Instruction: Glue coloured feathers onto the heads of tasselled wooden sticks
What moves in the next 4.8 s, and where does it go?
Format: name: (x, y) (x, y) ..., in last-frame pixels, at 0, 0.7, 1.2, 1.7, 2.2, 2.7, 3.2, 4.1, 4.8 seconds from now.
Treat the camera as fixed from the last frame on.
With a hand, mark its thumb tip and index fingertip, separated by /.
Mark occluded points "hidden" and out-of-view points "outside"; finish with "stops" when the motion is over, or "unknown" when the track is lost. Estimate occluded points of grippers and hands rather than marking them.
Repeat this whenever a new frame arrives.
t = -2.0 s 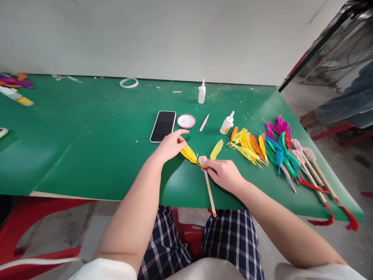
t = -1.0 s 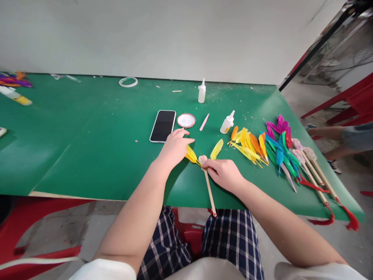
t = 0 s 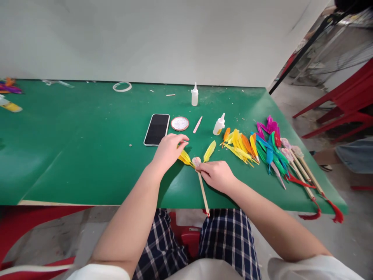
golden yellow feather: hidden hidden hidden hidden hidden hidden (236, 137) (221, 141) (200, 146)
left hand: (187, 143)/(188, 142) (184, 143)/(184, 144) (178, 142)/(180, 141) (184, 148)/(184, 140) (185, 149)/(185, 140) (187, 149)/(187, 141) (190, 149)/(189, 142) (192, 138)/(192, 137) (198, 142)/(197, 132)
right hand: (202, 169)/(197, 171) (204, 169)/(196, 170) (198, 169)/(198, 170) (198, 169)/(199, 170) (198, 169)/(198, 170) (245, 132)/(247, 137) (238, 141)/(242, 143) (222, 145)/(223, 137) (253, 131)/(253, 131)

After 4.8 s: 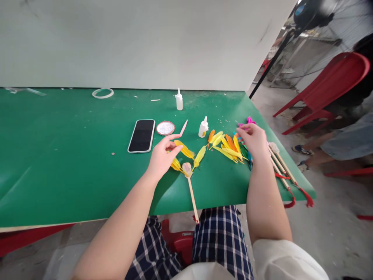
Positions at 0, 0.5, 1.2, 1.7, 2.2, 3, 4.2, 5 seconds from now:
golden yellow feather: hidden hidden hidden hidden (228, 144) (260, 123) (240, 125) (230, 132)
golden yellow feather: (185, 150) (188, 153) (194, 157) (197, 160) (199, 161) (226, 161) (228, 154) (223, 156)
golden yellow feather: hidden hidden hidden hidden hidden (250, 132) (235, 147) (229, 156)
left hand: (182, 146)/(181, 137) (185, 148)/(185, 140) (191, 152)/(192, 145) (194, 155)/(195, 148) (196, 156)/(197, 148) (225, 152)/(228, 152) (230, 145)/(229, 137) (225, 147)/(224, 146)
right hand: (233, 132)/(234, 132) (227, 150)/(225, 143) (236, 138)/(237, 137) (226, 152)/(228, 142) (225, 151)/(231, 149) (250, 127)/(251, 131) (235, 131)/(233, 137) (228, 140)/(226, 131)

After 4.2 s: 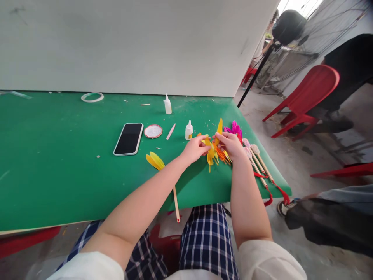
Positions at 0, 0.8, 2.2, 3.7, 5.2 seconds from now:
golden yellow feather: (220, 128) (211, 135) (199, 141) (185, 137) (159, 159)
golden yellow feather: (215, 148) (210, 157) stops
left hand: (212, 147)/(211, 139) (207, 149)/(206, 147) (205, 146)/(205, 147) (184, 132)/(182, 132) (160, 151)/(161, 148)
right hand: (215, 134)/(214, 139) (209, 142)/(209, 134) (212, 144)/(214, 149) (204, 145)/(202, 149) (179, 166)/(171, 172)

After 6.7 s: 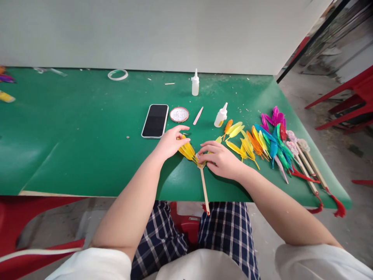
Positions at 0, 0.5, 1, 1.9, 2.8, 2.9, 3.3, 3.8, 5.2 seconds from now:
left hand: (190, 140)/(190, 129) (189, 139)/(189, 129) (181, 132)/(181, 123) (189, 140)/(191, 128) (182, 133)/(182, 124) (184, 137)/(184, 126) (186, 136)/(187, 127) (185, 132)/(186, 126) (190, 137)/(193, 125)
right hand: (208, 159)/(199, 165) (209, 157)/(199, 161) (205, 158)/(197, 162) (204, 159)/(199, 165) (204, 159)/(200, 166) (204, 159)/(200, 166) (204, 158)/(199, 166) (205, 158)/(199, 165) (203, 152)/(198, 150)

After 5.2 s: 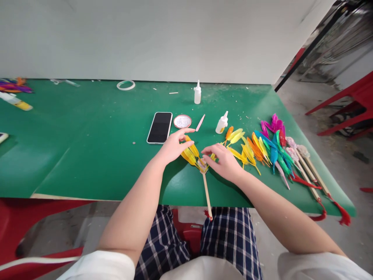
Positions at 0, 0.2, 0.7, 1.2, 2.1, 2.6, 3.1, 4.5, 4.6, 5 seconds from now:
white glue bottle with yellow label: (222, 124) (222, 124) (222, 124) (215, 119) (216, 125) (221, 126) (230, 128) (221, 127) stops
golden yellow feather: (192, 148) (193, 143) (184, 133) (189, 139) (190, 140) stops
left hand: (193, 143)/(196, 131) (195, 139)/(194, 126) (194, 134)/(197, 131) (199, 139)/(203, 136) (201, 141)/(203, 139) stops
right hand: (205, 157)/(201, 155) (202, 157)/(202, 159) (221, 123)/(230, 112) (212, 129)/(215, 125) (214, 130)/(217, 125) (215, 131)/(216, 122) (218, 126)/(223, 129) (218, 127)/(220, 119) (217, 128)/(221, 120) (217, 128)/(224, 122)

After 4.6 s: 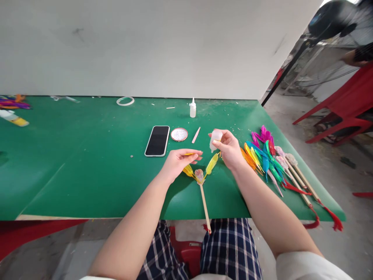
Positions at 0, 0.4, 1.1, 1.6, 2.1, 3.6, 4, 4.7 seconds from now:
white glue bottle with yellow label: (216, 140) (216, 141) (218, 145) (218, 145) (222, 147) (212, 142) (217, 143) (213, 142)
golden yellow feather: (188, 154) (188, 154) (189, 154) (189, 153) (189, 154) (181, 149) stops
left hand: (199, 155)/(201, 153) (199, 155)/(201, 153) (199, 155)/(201, 153) (199, 155)/(201, 153) (199, 155)/(201, 153) (192, 150)/(194, 147) stops
right hand: (212, 141)/(215, 133) (212, 141)/(218, 135) (218, 134)/(213, 135) (222, 132)/(208, 132) (225, 131)/(212, 140) (213, 140)/(208, 132) (207, 145)/(208, 135) (213, 141)/(211, 132)

